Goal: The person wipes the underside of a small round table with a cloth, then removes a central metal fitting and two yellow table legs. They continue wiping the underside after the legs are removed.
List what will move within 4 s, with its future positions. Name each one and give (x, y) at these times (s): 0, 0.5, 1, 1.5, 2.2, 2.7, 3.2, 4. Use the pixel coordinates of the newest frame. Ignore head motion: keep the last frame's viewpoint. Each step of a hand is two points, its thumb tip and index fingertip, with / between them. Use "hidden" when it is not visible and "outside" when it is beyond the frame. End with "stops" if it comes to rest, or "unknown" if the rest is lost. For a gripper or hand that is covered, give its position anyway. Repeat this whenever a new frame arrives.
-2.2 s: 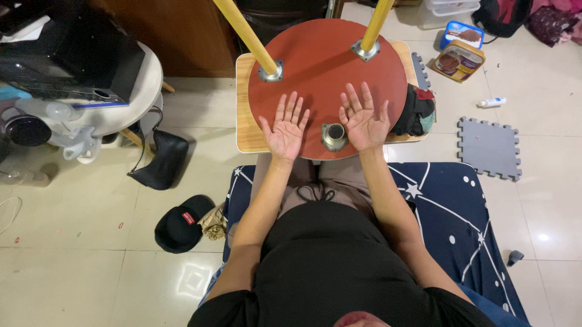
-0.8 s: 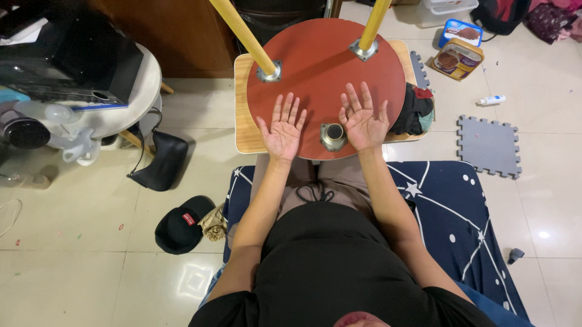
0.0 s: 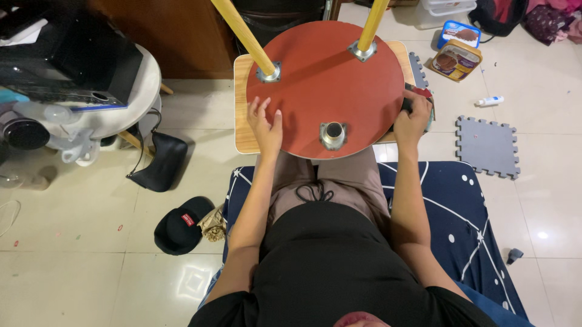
black and red cloth: (419, 102) (418, 103) (435, 97) (391, 94) (318, 88) (335, 41) (286, 47) (302, 73)
left hand: (279, 113)/(269, 101) (270, 115)/(257, 104) stops
right hand: (408, 114)/(404, 96) (399, 115)/(408, 94) (428, 106)/(446, 83) (356, 105)/(360, 87) (301, 105)/(287, 91) (322, 52)/(320, 33) (287, 71)/(271, 61) (295, 89)/(287, 79)

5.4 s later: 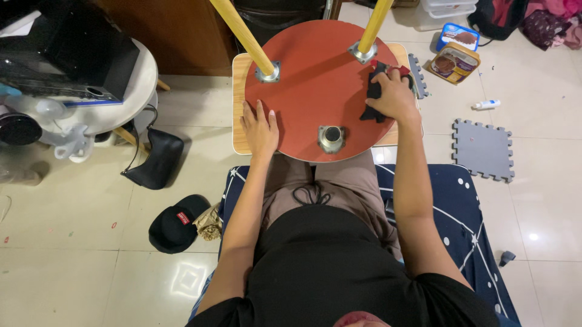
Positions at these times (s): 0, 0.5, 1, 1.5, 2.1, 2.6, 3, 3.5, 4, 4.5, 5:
round red table with yellow legs: (324, 91) (324, 92) (324, 92) (324, 92) (324, 92) (324, 92) (323, 92) (324, 90) (320, 91) (309, 97) (300, 102)
black and red cloth: (384, 89) (307, 108) (308, 107) (344, 98) (303, 103) (364, 85) (409, 97) (413, 108) (421, 110) stops
left hand: (272, 113)/(258, 101) (270, 113)/(258, 102) (270, 114)/(258, 102) (273, 115)/(258, 103) (273, 114)/(258, 102) (273, 115)/(257, 101) (272, 115)/(257, 102) (271, 115)/(256, 103) (268, 114)/(249, 103) (256, 118)/(246, 107) (249, 119)/(232, 102)
right hand: (367, 105)/(374, 80) (306, 122)/(295, 119) (308, 126)/(304, 115) (360, 100)/(363, 95) (309, 110)/(307, 89) (367, 91)/(369, 80) (410, 96)/(423, 89) (413, 110)/(428, 104) (376, 115)/(395, 95) (364, 125)/(384, 107) (351, 133)/(375, 115)

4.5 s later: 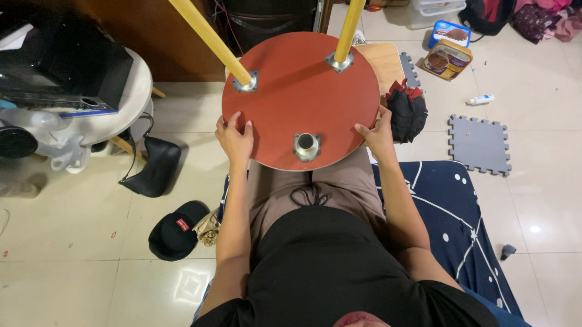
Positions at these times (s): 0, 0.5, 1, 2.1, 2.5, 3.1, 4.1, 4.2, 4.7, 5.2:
round red table with yellow legs: (301, 101) (292, 106) (280, 112) (288, 109) (286, 99) (287, 102) (293, 62) (294, 61) (281, 70) (283, 84)
left hand: (249, 124)/(239, 114) (242, 125)/(225, 110) (230, 131)/(211, 116) (231, 128)/(220, 123) (226, 121)/(220, 115) (230, 136)/(210, 128) (219, 64)/(219, 61) (221, 63)/(217, 63) (222, 84)/(211, 69) (221, 112)/(205, 94)
right hand: (357, 126)/(375, 107) (344, 135)/(367, 115) (334, 140)/(354, 123) (344, 135)/(366, 113) (342, 135)/(340, 127) (334, 138)/(327, 129) (366, 55)/(345, 56) (366, 50)/(347, 50) (365, 63)/(359, 66) (346, 102)/(342, 104)

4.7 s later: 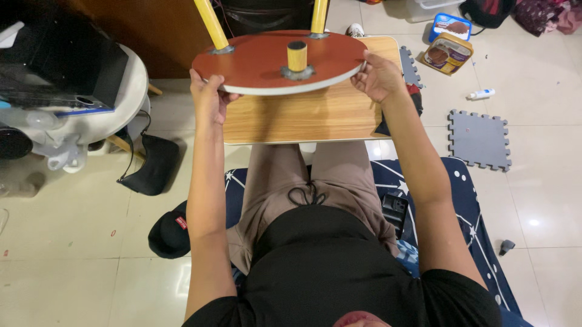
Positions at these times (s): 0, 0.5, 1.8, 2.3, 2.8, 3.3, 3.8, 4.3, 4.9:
round red table with yellow legs: (280, 62) (282, 76) (283, 86) (284, 81) stops
short yellow leg stub with metal rim: (297, 57) (297, 57) (297, 57) (297, 57) (297, 57) (284, 116) (284, 119) hidden hidden
left hand: (220, 76)/(208, 60) (219, 105)/(203, 87) (226, 118)/(220, 113) (240, 127)/(230, 123) (242, 133)/(222, 116) (279, 136)/(276, 113) (278, 136)/(277, 116) (280, 137)/(280, 126) (280, 136)/(279, 124)
right hand: (366, 54)/(359, 58) (346, 94)/(342, 97) (341, 103)/(355, 124) (348, 85)/(354, 104) (316, 96)/(333, 89) (275, 125)/(291, 118) (280, 129)/(281, 113) (282, 138)/(280, 119) (281, 134)/(281, 114)

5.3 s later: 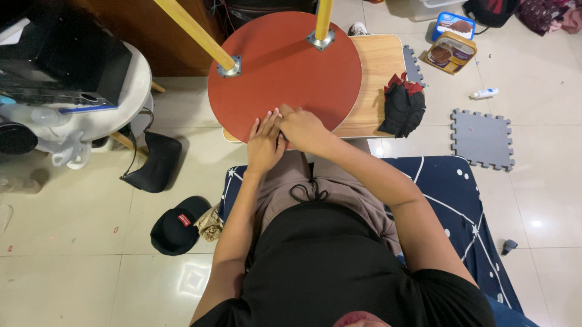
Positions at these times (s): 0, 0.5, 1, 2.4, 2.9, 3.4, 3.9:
right hand: (286, 134)/(283, 120) (283, 132)/(290, 117) (283, 141)/(281, 121) (289, 137)/(283, 128) (279, 132)/(290, 117) (292, 144)/(287, 131) (283, 131)/(291, 118)

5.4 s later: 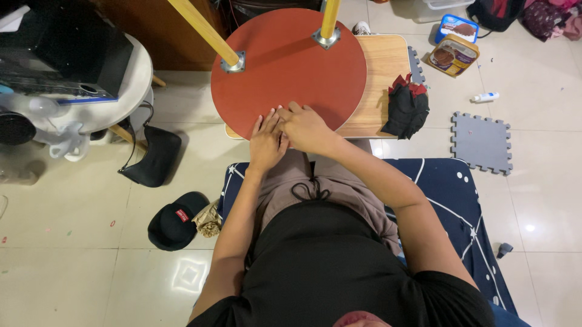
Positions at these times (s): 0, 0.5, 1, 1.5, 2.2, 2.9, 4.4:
round red table with yellow legs: (289, 78) (288, 78) (289, 78) (288, 79) (287, 79) (286, 78) (275, 86)
short yellow leg stub with metal rim: hidden (292, 118) (310, 105) (389, 57) (398, 64) (395, 71) (395, 71)
left hand: (284, 133)/(282, 119) (282, 134)/(283, 113) (282, 134)/(282, 112) (281, 135)/(281, 113) (281, 135)/(281, 113) (291, 140)/(295, 119) (239, 129)/(239, 122)
right hand: (286, 139)/(281, 126) (290, 130)/(291, 119) (310, 114)/(307, 104) (381, 65)/(390, 47) (391, 64)/(405, 48) (348, 71)/(355, 56) (329, 99)/(353, 70)

